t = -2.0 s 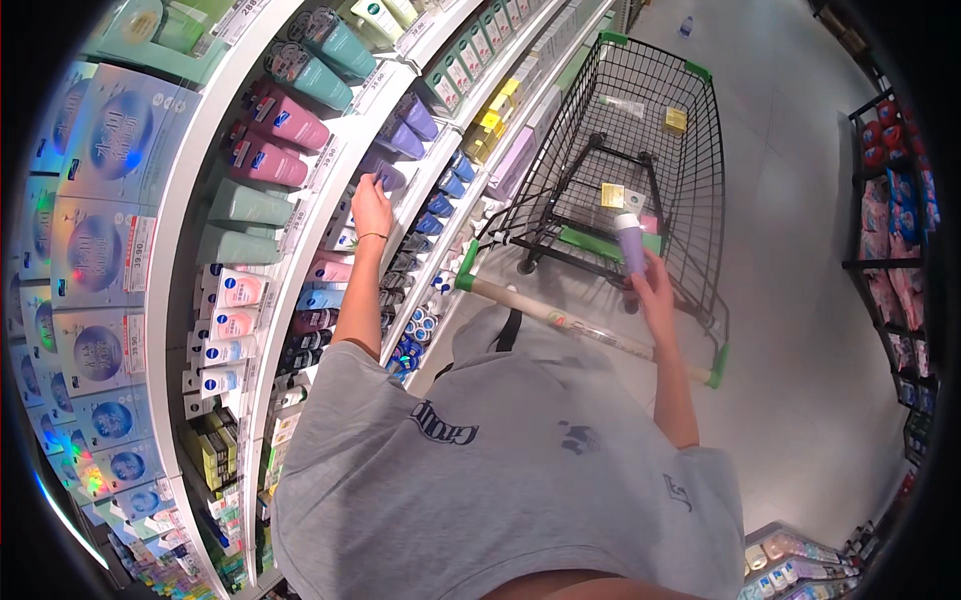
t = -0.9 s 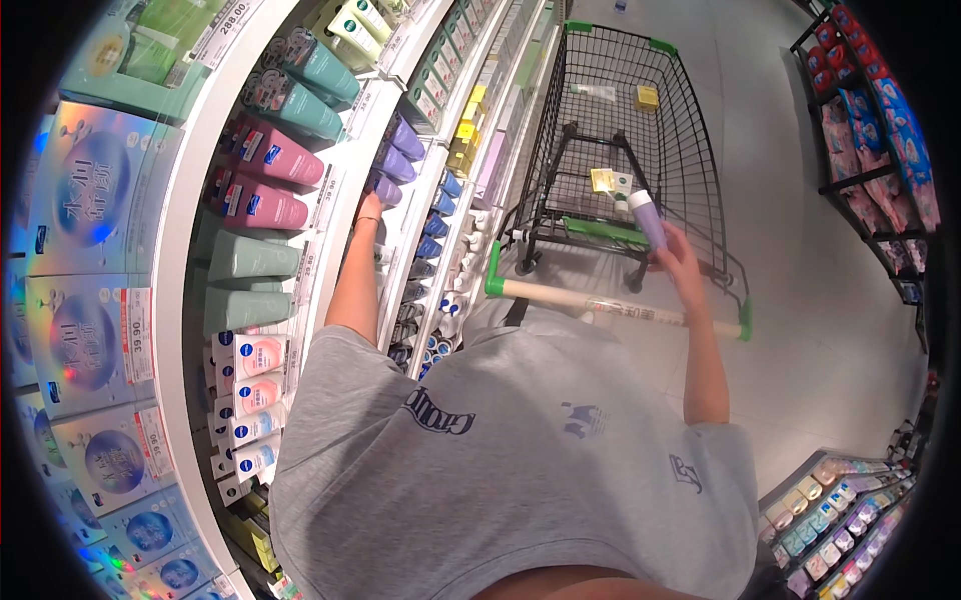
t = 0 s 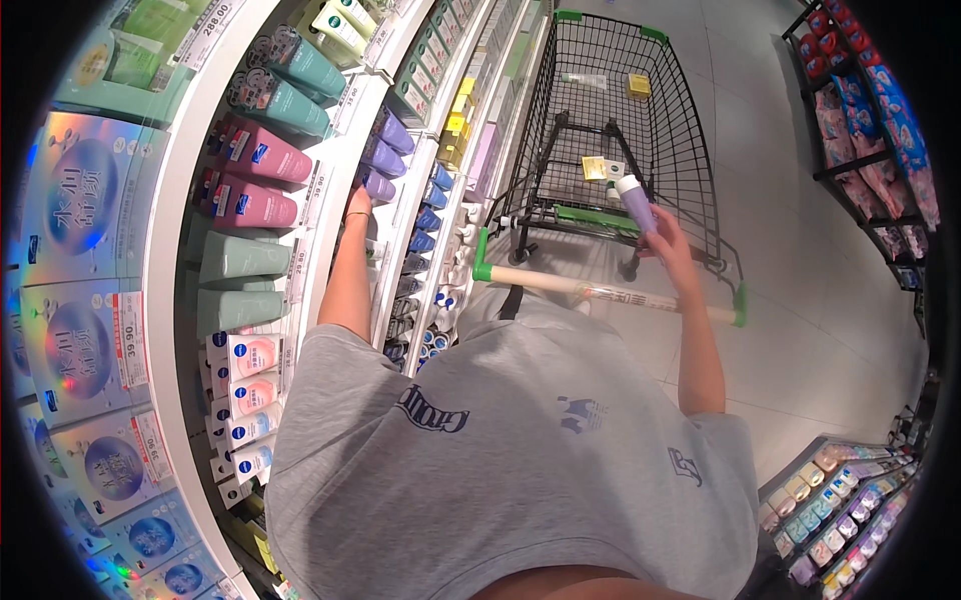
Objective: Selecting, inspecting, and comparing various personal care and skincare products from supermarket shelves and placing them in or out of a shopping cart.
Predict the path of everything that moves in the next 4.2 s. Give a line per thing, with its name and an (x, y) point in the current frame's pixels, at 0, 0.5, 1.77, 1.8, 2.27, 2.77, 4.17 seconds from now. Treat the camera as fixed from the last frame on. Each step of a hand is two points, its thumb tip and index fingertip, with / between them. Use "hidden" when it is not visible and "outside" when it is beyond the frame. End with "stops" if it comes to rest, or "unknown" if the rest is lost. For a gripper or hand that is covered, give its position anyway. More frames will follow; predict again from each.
purple Nivea tube: (637, 204) (631, 197) (457, 248) (459, 250) (455, 267) (368, 226) (358, 227)
left hand: (363, 176)/(351, 175) (358, 188)/(348, 208) (481, 279)/(464, 246) (484, 278)/(465, 243) (428, 264)/(425, 256) (369, 234)/(365, 230) (347, 224)/(340, 227)
right hand: (648, 234)/(649, 207) (645, 228)/(647, 198) (494, 279)/(486, 247) (490, 284)/(478, 259) (490, 288)/(476, 272) (510, 263)/(505, 251) (511, 262)/(507, 255)

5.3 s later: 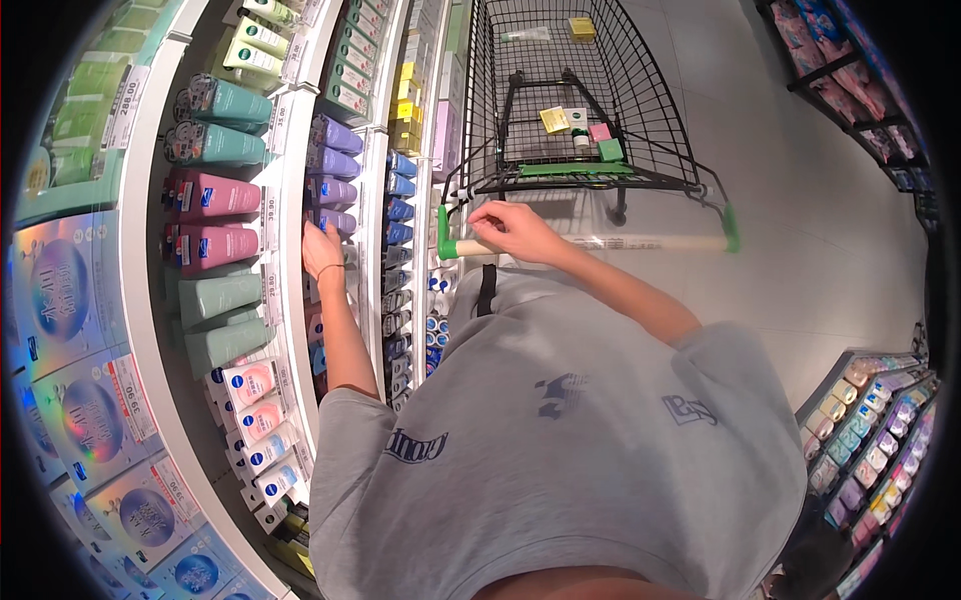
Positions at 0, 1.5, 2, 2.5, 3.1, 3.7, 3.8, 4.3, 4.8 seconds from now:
black shopping cart with green trim: (574, 105) (568, 176) (565, 227) (560, 211) (561, 181) (561, 229) (560, 240) (558, 300) (561, 424)
small green box: (610, 150) hidden hidden (595, 216) (623, 293) (615, 352) (602, 371) (570, 441) (550, 483)
small pink box: (599, 132) (599, 132) (587, 162) (586, 158) (573, 303) (585, 428) (573, 460) (516, 531) (496, 552)
left hand: (332, 223)/(309, 218) (532, 303)/(535, 274) (511, 366)/(522, 335) (506, 356)/(515, 326) (542, 332)/(535, 305) (549, 379)/(546, 355) (545, 396)/(542, 373) (541, 458)/(536, 443) (548, 514)/(526, 493)
right hand: (479, 229)/(475, 223) (592, 193)/(598, 163) (588, 209)/(590, 185) (588, 195)/(600, 173) (621, 266)/(632, 236) (611, 338)/(615, 304) (601, 358)/(602, 326) (552, 435)/(553, 407) (537, 481)/(543, 462)

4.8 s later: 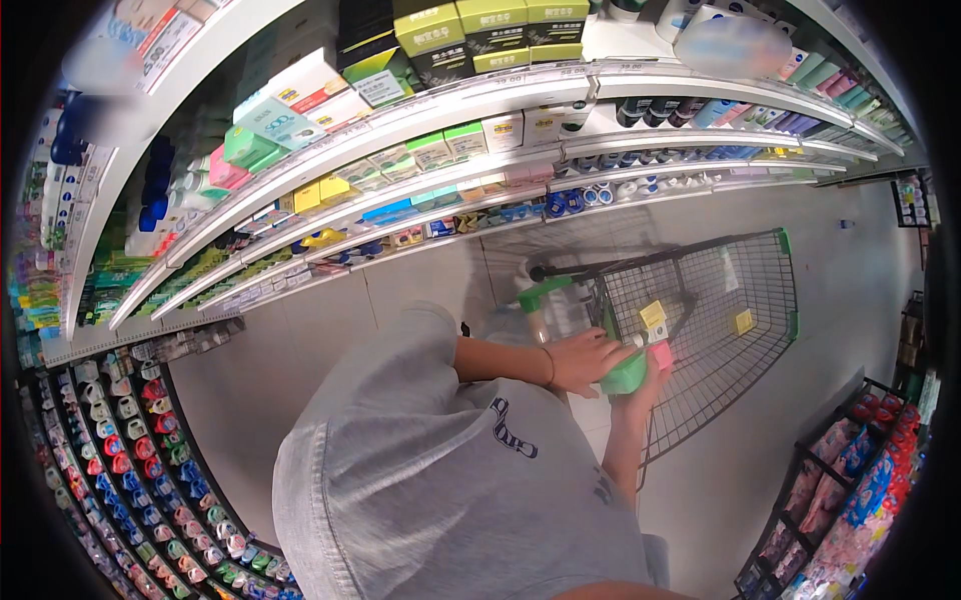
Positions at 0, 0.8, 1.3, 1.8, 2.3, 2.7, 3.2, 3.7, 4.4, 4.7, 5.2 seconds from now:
small green box: (623, 372) (502, 385) (449, 372) (420, 365) (357, 323) (238, 118) (282, 93) (245, 115) stops
small pink box: (661, 355) (547, 396) (496, 375) (474, 360) (453, 353) (453, 345) (444, 348) (393, 341) (326, 349) (330, 351) (209, 202)
left hand: (591, 396)/(632, 351) (490, 400)/(505, 370) (443, 392)/(445, 348) (409, 390)/(425, 354) (347, 339)/(346, 317) (240, 140)/(226, 117) (281, 100)/(270, 73) (298, 302)/(288, 258) (309, 322)/(342, 325) (315, 346)/(337, 330) (223, 203)/(214, 167)
right hand: (651, 354)/(658, 349) (546, 397)/(558, 387) (479, 376)/(503, 366) (459, 362)/(478, 352) (441, 354)/(467, 353) (442, 343)/(467, 341) (431, 345)/(465, 342) (373, 349)/(425, 332) (326, 366)/(350, 340) (332, 365)/(352, 337) (331, 355)/(349, 326)

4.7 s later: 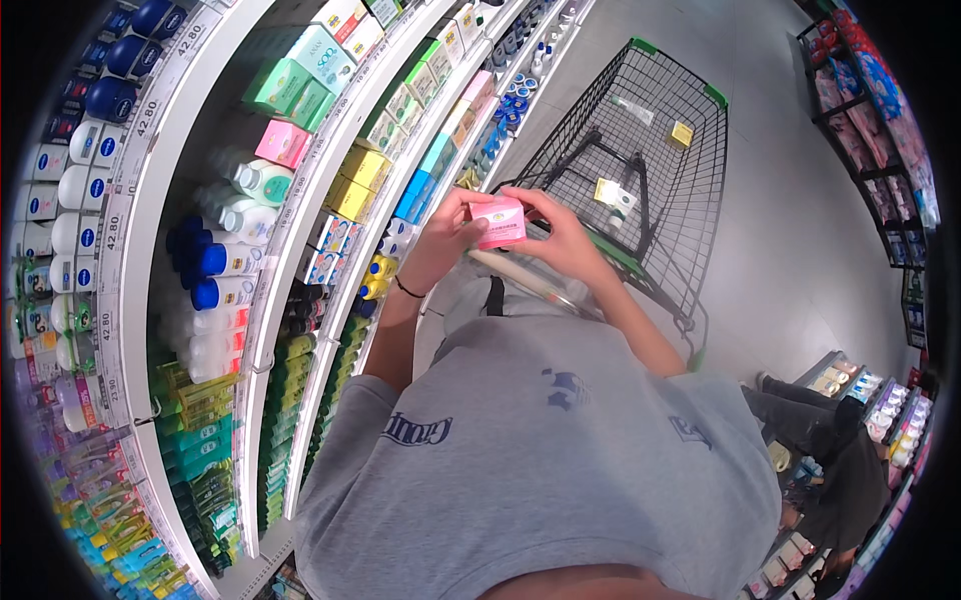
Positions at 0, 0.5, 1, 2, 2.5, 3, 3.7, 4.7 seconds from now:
black shopping cart with green trim: (616, 183) (616, 183) (616, 183) (625, 188) (621, 198) (609, 200) (578, 240) (588, 236)
small pink box: (499, 222) (294, 143) (270, 133) (270, 142) stops
pale green floral tube: (635, 109) (635, 109) (635, 109) (635, 109) (635, 109) (635, 109) (635, 109) (614, 100)
small yellow box: (682, 133) (682, 133) (682, 133) (682, 133) (682, 133) (682, 133) (679, 141) (637, 151)
left hand: (485, 220)/(488, 201) (305, 147)/(276, 126) (273, 130)/(248, 122) (557, 227)/(557, 213) (561, 240)/(555, 239) (558, 245)/(551, 242) (542, 144)/(536, 133) (551, 134)/(544, 121)
right hand: (509, 246)/(504, 192) (496, 258)/(488, 215) (499, 277)/(490, 249) (629, 259)/(632, 249) (625, 278)/(626, 275) (653, 235)/(650, 233) (651, 155)/(666, 142) (603, 121)/(613, 116)

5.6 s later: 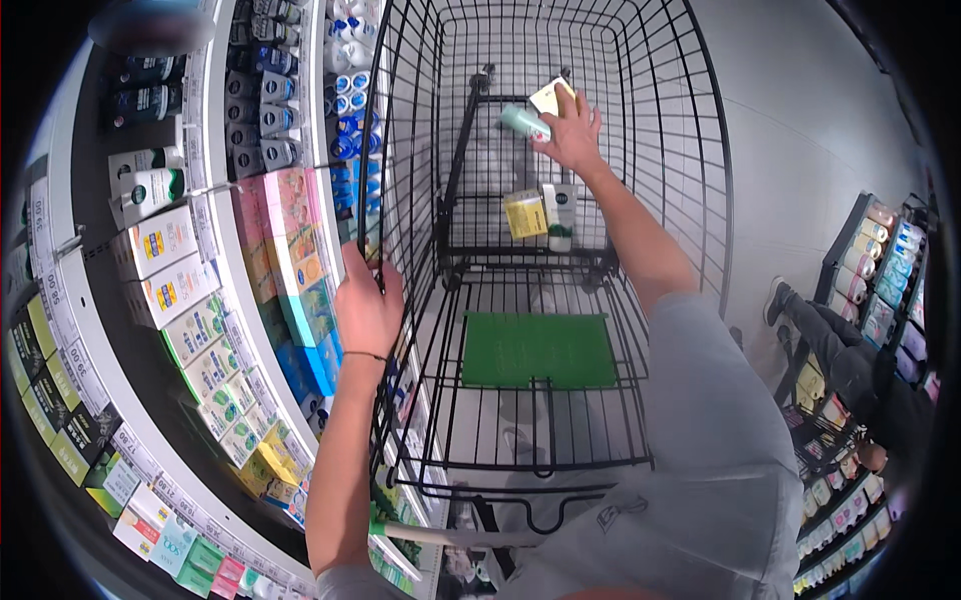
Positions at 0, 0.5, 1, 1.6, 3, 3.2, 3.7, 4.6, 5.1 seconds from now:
black shopping cart with green trim: (541, 240) (538, 247) (533, 248) (537, 248) (534, 235) (538, 192) (572, 33) outside outside
white tube with dark green band: (560, 214) (560, 214) (560, 214) (552, 203) (565, 205) (571, 202) (606, 65) hidden (161, 35)
pale green floral tube: (530, 126) (547, 177) (528, 132) (562, 200) (568, 202) (595, 198) (758, 67) hidden hidden
small yellow box: (553, 99) (552, 99) (550, 99) outside stops
left hand: (384, 267)/(361, 250) (382, 263)/(356, 239) (381, 262)/(358, 241) (385, 258)/(361, 238) (379, 228)/(349, 207) (386, 174)/(355, 151) (572, 119)/(553, 63) outside (201, 40)/(190, 46)
right hand: (537, 151)/(540, 124) (542, 194)/(554, 175) (537, 149)/(536, 124) (548, 197)/(562, 189) (549, 200)/(562, 192) (565, 189)/(566, 180) (636, 91)/(612, 77) outside outside

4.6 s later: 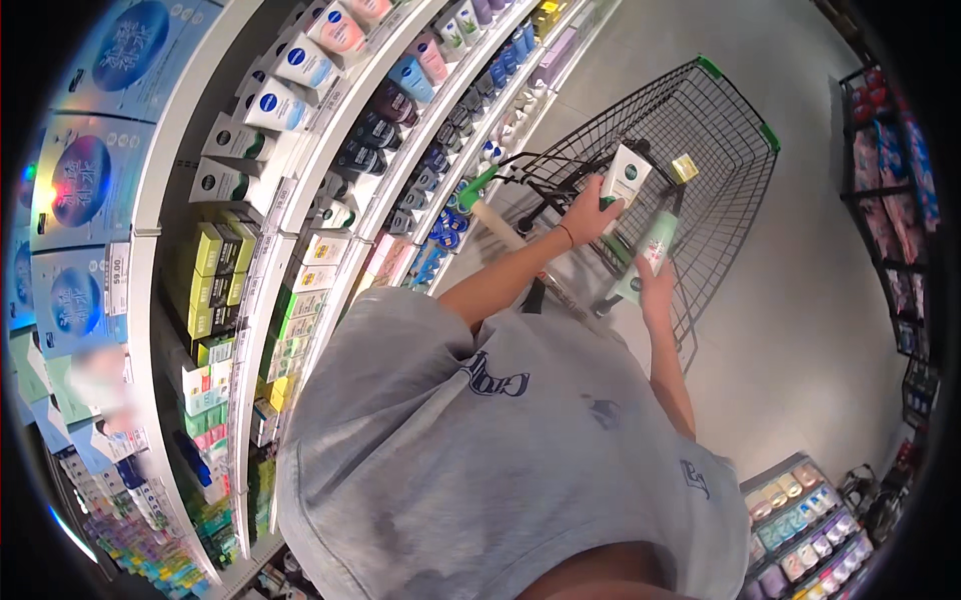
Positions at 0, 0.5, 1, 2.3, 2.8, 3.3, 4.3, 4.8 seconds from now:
black shopping cart with green trim: (653, 195) (634, 182) (634, 182) (634, 182) (634, 182) (644, 167) (717, 113) (725, 57)
white tube with dark green band: (623, 178) (412, 173) (355, 190) (355, 188) (353, 182) (353, 182) hidden hidden
pale green floral tube: (650, 252) (670, 240) (667, 242) (665, 246) (618, 225) (601, 228) (647, 92) (678, 29)
left hand: (619, 206)/(604, 187) (426, 187)/(416, 172) (363, 193)/(356, 188) (351, 193)/(337, 192) (524, 205)/(525, 176) (579, 240)/(591, 211) (654, 115)/(638, 98) (685, 45)/(667, 33)
right hand: (638, 256)/(643, 254) (659, 240)/(661, 242) (657, 240)/(657, 244) (652, 245)/(656, 245) (600, 233)/(608, 219) (610, 244)/(619, 221) (724, 182)/(723, 195) (749, 103)/(748, 115)

